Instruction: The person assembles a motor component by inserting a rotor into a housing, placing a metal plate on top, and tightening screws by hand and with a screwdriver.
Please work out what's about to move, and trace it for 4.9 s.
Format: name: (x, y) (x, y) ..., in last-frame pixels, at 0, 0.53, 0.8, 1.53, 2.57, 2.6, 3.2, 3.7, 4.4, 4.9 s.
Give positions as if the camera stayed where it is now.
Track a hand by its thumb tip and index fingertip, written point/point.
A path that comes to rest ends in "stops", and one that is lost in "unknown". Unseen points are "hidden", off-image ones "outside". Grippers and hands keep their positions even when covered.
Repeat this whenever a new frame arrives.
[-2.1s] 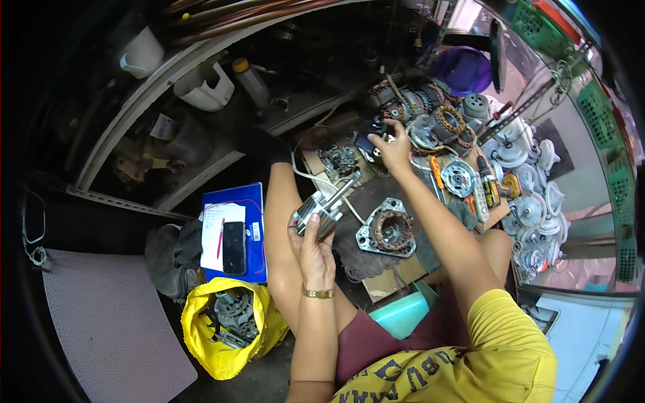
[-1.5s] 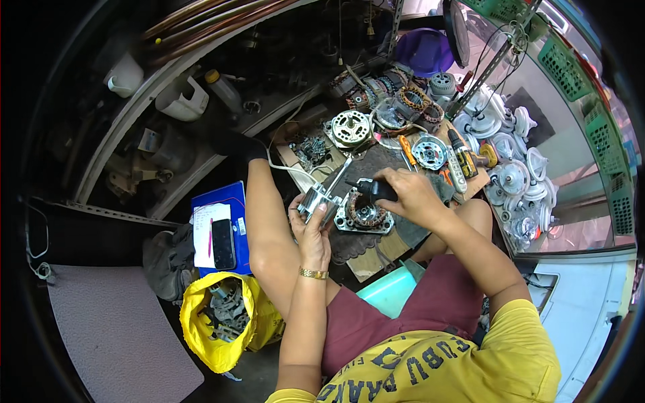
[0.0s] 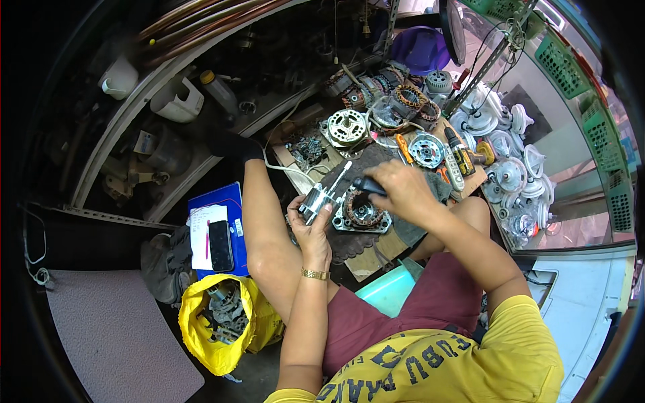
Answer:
metal rotor with shaft: (319, 203) (318, 205) (317, 207) (318, 204) (338, 207) (338, 206) (334, 207) (324, 203) (324, 202) (329, 204)
dark oil bottle with blue label: (373, 186) (362, 201) (372, 182) (377, 179) (399, 173) (398, 174) (429, 166) (446, 152) hidden hidden
left hand: (328, 206)/(306, 198) (315, 203)/(304, 199) (310, 203)/(303, 200) (323, 207)/(307, 199) (347, 220)/(340, 208) (347, 221)/(339, 209) (346, 222)/(327, 209) (338, 214)/(312, 200) (337, 213)/(310, 200) (341, 216)/(316, 201)
right hand: (377, 195)/(372, 174) (369, 207)/(363, 186) (376, 194)/(372, 172) (383, 188)/(376, 167) (401, 183)/(395, 161) (401, 184)/(396, 161) (423, 172)/(424, 152) (452, 152)/(449, 149) (443, 148)/(444, 149) (443, 148)/(443, 148)

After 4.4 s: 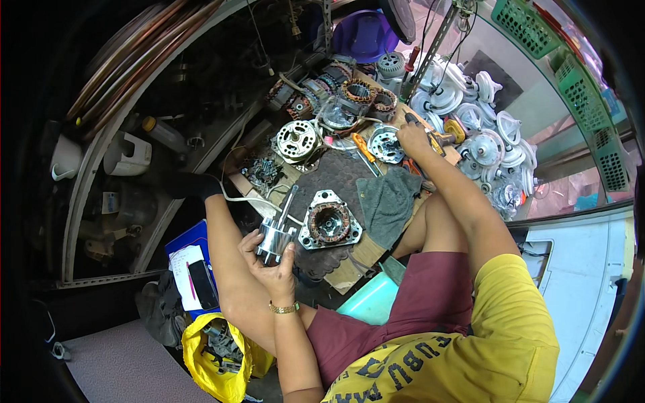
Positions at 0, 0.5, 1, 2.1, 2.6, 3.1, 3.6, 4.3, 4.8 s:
metal rotor with shaft: (276, 238) (281, 238) (285, 237) (279, 241) (264, 249) (259, 245) (265, 247) (331, 254) (334, 266)
dark oil bottle with blue label: hidden hidden hidden hidden (329, 132) (257, 145) (266, 153) stops
round perforated silver motor cover: (387, 144) (387, 144) (387, 144) (387, 144) (387, 144) (387, 144) (387, 144) (386, 175) (383, 215)
left hand: (292, 246)/(262, 239) (297, 247)/(268, 239) (301, 246)/(274, 238) (294, 250)/(267, 239) (255, 258)/(244, 244) (247, 255)/(241, 244) (252, 256)/(247, 242) (341, 266)/(317, 252) (348, 278)/(320, 260)
right hand: (404, 139)/(405, 139) (404, 138)/(404, 138) (402, 134)/(403, 134) (399, 144)/(400, 144) (326, 137)/(329, 118) (265, 148)/(263, 133) (406, 138)/(415, 138) (406, 191)/(407, 164) (400, 243)/(405, 199)

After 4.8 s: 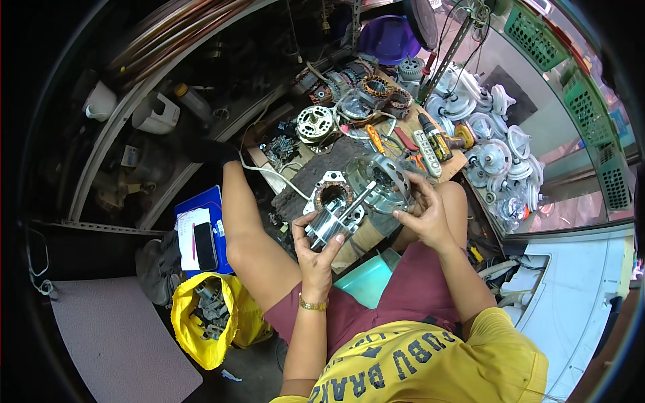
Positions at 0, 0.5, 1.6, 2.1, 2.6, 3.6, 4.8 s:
metal rotor with shaft: (331, 225) (329, 231) (345, 242) (349, 243) (356, 241) (399, 226) (375, 174)
round perforated silver motor cover: (381, 183) (377, 190) (401, 219) (403, 226) (401, 230) (427, 219) (386, 172)
left hand: (342, 237)/(318, 219) (338, 241)/(317, 223) (364, 261)/(336, 226) (364, 260)/(345, 230) (359, 249)/(340, 223) (408, 233)/(392, 212) (278, 134)/(278, 114)
right hand: (394, 213)/(403, 174) (392, 223)/(394, 185) (439, 230)/(392, 195) (437, 230)/(392, 199) (432, 260)/(392, 193) (462, 252)/(421, 191) (390, 154)/(373, 167)

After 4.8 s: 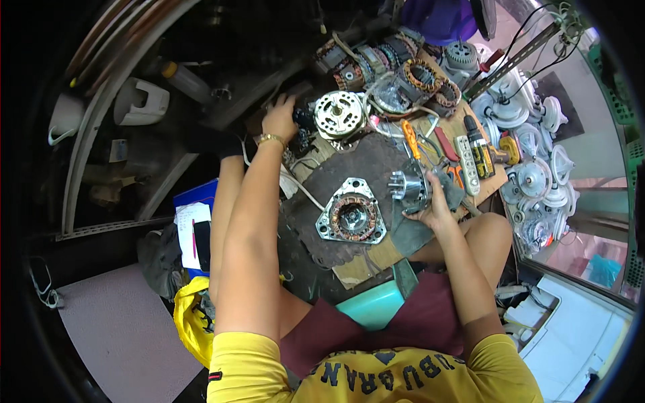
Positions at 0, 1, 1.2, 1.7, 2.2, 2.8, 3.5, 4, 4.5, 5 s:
metal rotor with shaft: (407, 187) (417, 172) stops
dark oil bottle with blue label: (301, 117) (390, 287) (395, 255) (388, 244) (384, 242) (385, 239) (433, 227) (441, 208) (472, 211) (452, 209)
left hand: (292, 122)/(293, 96) (399, 264)/(379, 239) (365, 265)/(343, 246) (353, 250)/(334, 236) (353, 249)/(334, 235) (354, 250)/(334, 236) (353, 250)/(335, 235) (348, 246)/(329, 234) (413, 168)/(400, 161) (325, 121)/(328, 124)
right hand: (430, 170)/(406, 177) (415, 244)/(407, 220) (411, 226)/(415, 209) (397, 223)/(408, 209) (394, 223)/(405, 207) (394, 223)/(406, 206) (439, 208)/(444, 199) (445, 193)/(454, 190) (471, 206)/(464, 197) (449, 202)/(454, 198)

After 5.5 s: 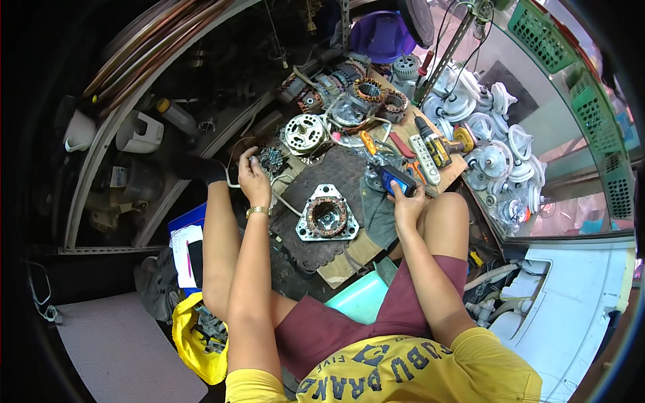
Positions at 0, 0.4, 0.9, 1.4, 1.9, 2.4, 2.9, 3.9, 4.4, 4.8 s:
metal rotor with shaft: (375, 169) (375, 169) (375, 169) (375, 170) (376, 170) (381, 174) (380, 191) (353, 217) (321, 215) (336, 206)
dark oil bottle with blue label: (396, 180) (394, 178) (394, 179) (371, 183) (259, 135) (265, 139) stops
round perforated silver motor cover: (381, 173) (381, 173) (381, 173) (381, 173) (382, 173) (388, 175) (385, 192) (371, 209) (326, 214) (321, 216)
left hand: (255, 158)/(255, 155) (266, 163)/(266, 164) (282, 171)/(277, 162) (369, 195)/(359, 185) (263, 139)/(251, 132) (268, 147)/(251, 139) (381, 203)/(350, 186) (371, 237)/(332, 213) (333, 247)/(309, 247) (329, 246)/(308, 245)
right hand: (392, 181)/(405, 181) (390, 180)/(404, 179) (393, 178)/(406, 178) (378, 190)/(371, 186) (388, 163)/(390, 174) (392, 174)/(396, 176) (399, 198)/(395, 196) (391, 193)/(372, 193) (330, 205)/(334, 206) (324, 209)/(329, 208)

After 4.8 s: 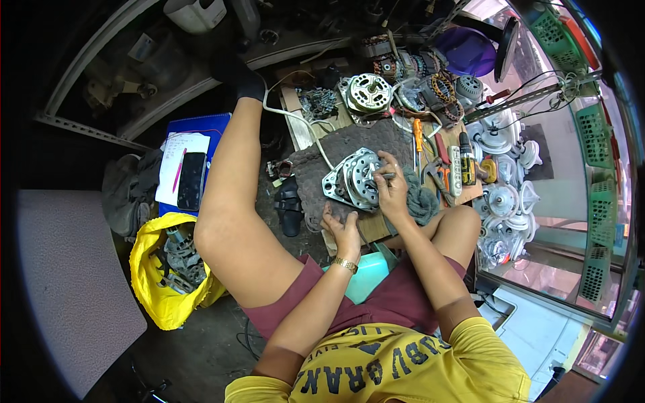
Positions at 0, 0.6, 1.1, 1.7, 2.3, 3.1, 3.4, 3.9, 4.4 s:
metal rotor with shaft: (381, 176) (370, 182) (369, 180) (367, 183) hidden hidden (368, 182) hidden hidden
left hand: (353, 213)/(328, 203) (351, 214)/(330, 203) (351, 210)/(328, 196) (350, 203)/(328, 191) (356, 195)/(335, 179) (347, 180)/(339, 170) (347, 182)/(337, 174) (343, 185)/(336, 177) (343, 189)/(337, 181)
right hand: (373, 174)/(377, 176) (366, 179)/(371, 178) (359, 207)/(364, 155) (369, 192)/(372, 171) (375, 184)/(378, 183) (366, 183)/(376, 186) (379, 187)/(379, 172) (374, 185)/(374, 179) (385, 163)/(375, 182)

